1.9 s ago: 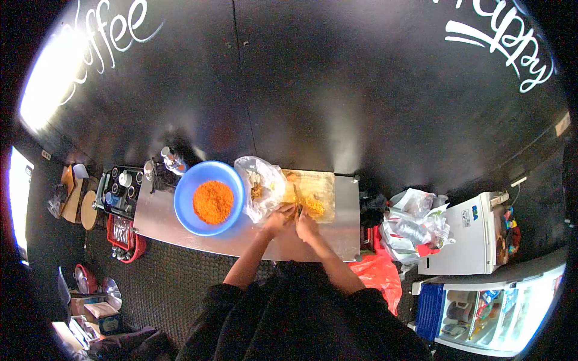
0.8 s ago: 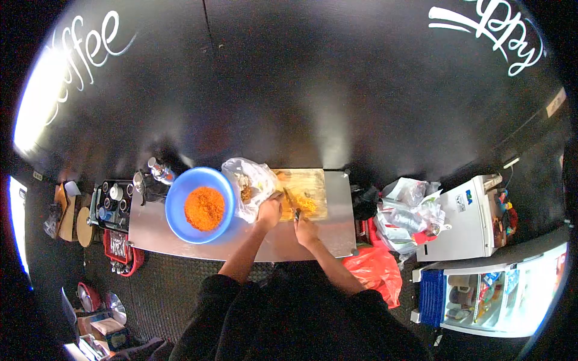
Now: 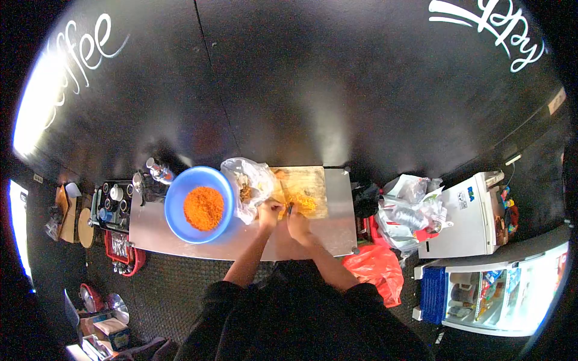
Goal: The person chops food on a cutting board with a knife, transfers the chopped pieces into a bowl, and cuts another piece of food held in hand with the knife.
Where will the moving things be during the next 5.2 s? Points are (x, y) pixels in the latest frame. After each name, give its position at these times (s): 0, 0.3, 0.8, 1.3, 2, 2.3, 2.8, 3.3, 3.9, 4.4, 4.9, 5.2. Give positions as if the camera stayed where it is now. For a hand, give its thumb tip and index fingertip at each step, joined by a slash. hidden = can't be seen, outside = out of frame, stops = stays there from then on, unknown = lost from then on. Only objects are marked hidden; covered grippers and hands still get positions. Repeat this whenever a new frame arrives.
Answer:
black-handled kitchen knife: (289, 204) (286, 204) (285, 204) (285, 204) (298, 198) (298, 200) (311, 205) (322, 209) (314, 199) (314, 203) (320, 208) (326, 206)
left hand: (281, 208)/(281, 205) (281, 208)/(281, 205) (279, 206)/(280, 205) (280, 208)/(280, 205) (286, 207)/(286, 203) (287, 206)/(288, 201) (309, 204)/(286, 183) (297, 187)/(291, 186) (293, 194)/(289, 189) (315, 199)/(282, 178) (303, 194)/(293, 186) (286, 194)/(285, 192)
right hand: (289, 215)/(297, 210) (286, 213)/(293, 209) (286, 217)/(292, 213) (285, 215)/(291, 210) (299, 211)/(309, 203) (299, 212)/(307, 206) (319, 205)/(316, 214) (330, 207)/(327, 219) (322, 212)/(328, 207) (323, 213)/(328, 207) (331, 219)/(336, 215) (331, 219)/(337, 215)

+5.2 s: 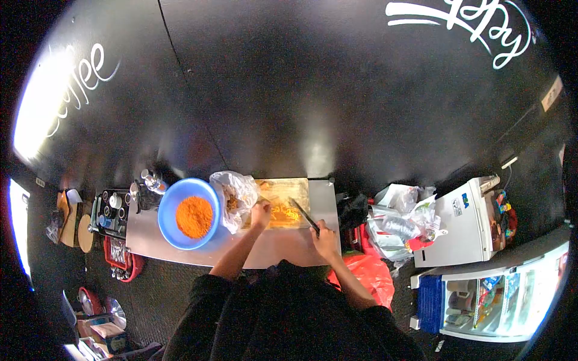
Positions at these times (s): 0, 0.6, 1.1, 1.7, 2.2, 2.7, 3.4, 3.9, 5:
black-handled kitchen knife: (306, 217) (290, 217) (300, 223) (291, 219) (291, 217) (290, 222) (289, 211) (286, 211) (282, 210)
left hand: (270, 205)/(269, 203) (272, 217)/(276, 205) (278, 218)/(285, 206) (281, 220)/(282, 214) (283, 217)/(282, 214) (281, 217)/(282, 216) (281, 215)/(279, 214) (274, 216)/(275, 214) (274, 220)/(275, 218)
right hand: (311, 229)/(317, 226) (293, 227)/(300, 224) (302, 232)/(307, 230) (291, 230)/(296, 227) (289, 228)/(295, 224) (290, 228)/(295, 226) (291, 220)/(295, 214) (287, 220)/(293, 217) (284, 220)/(289, 218)

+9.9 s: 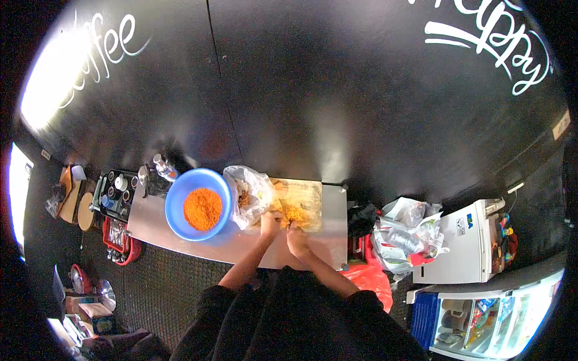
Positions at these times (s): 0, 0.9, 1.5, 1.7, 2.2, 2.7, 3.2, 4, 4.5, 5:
black-handled kitchen knife: (287, 219) (286, 213) (283, 215) (283, 215) (284, 215) (281, 212) (295, 213) (301, 215) (299, 213) (297, 212)
left hand: (277, 219)/(280, 216) (277, 213)/(278, 213) (276, 215)/(277, 214) (276, 213)/(274, 211) (277, 215)/(276, 211) (276, 216)/(276, 211) (276, 214)/(277, 213) (282, 215)/(281, 211) (285, 215)/(281, 214) (288, 214)/(280, 214)
right hand: (287, 227)/(294, 226) (288, 222)/(294, 220) (283, 224)/(290, 222) (282, 223)/(289, 221) (283, 224)/(289, 223) (282, 222)/(288, 220) (295, 226)/(300, 222) (299, 225)/(304, 221) (297, 223)/(304, 222) (293, 222)/(299, 224)

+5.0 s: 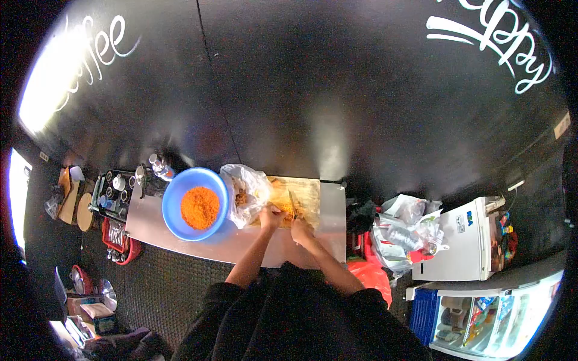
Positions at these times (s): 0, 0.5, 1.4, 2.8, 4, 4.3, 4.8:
black-handled kitchen knife: (294, 210) (292, 211) (289, 213) (285, 213) (283, 211) (282, 211) (288, 212)

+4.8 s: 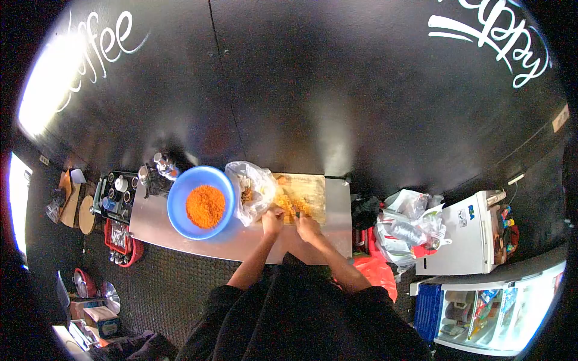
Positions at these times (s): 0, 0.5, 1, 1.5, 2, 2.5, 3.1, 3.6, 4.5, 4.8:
left hand: (283, 214)/(281, 212) (284, 214)/(282, 212) (283, 214)/(282, 212) (283, 213)/(282, 211) (283, 212)/(282, 211) (282, 214)/(281, 212) (283, 208)/(288, 199) (284, 208)/(284, 204) (285, 212)/(284, 208) (284, 213)/(284, 209)

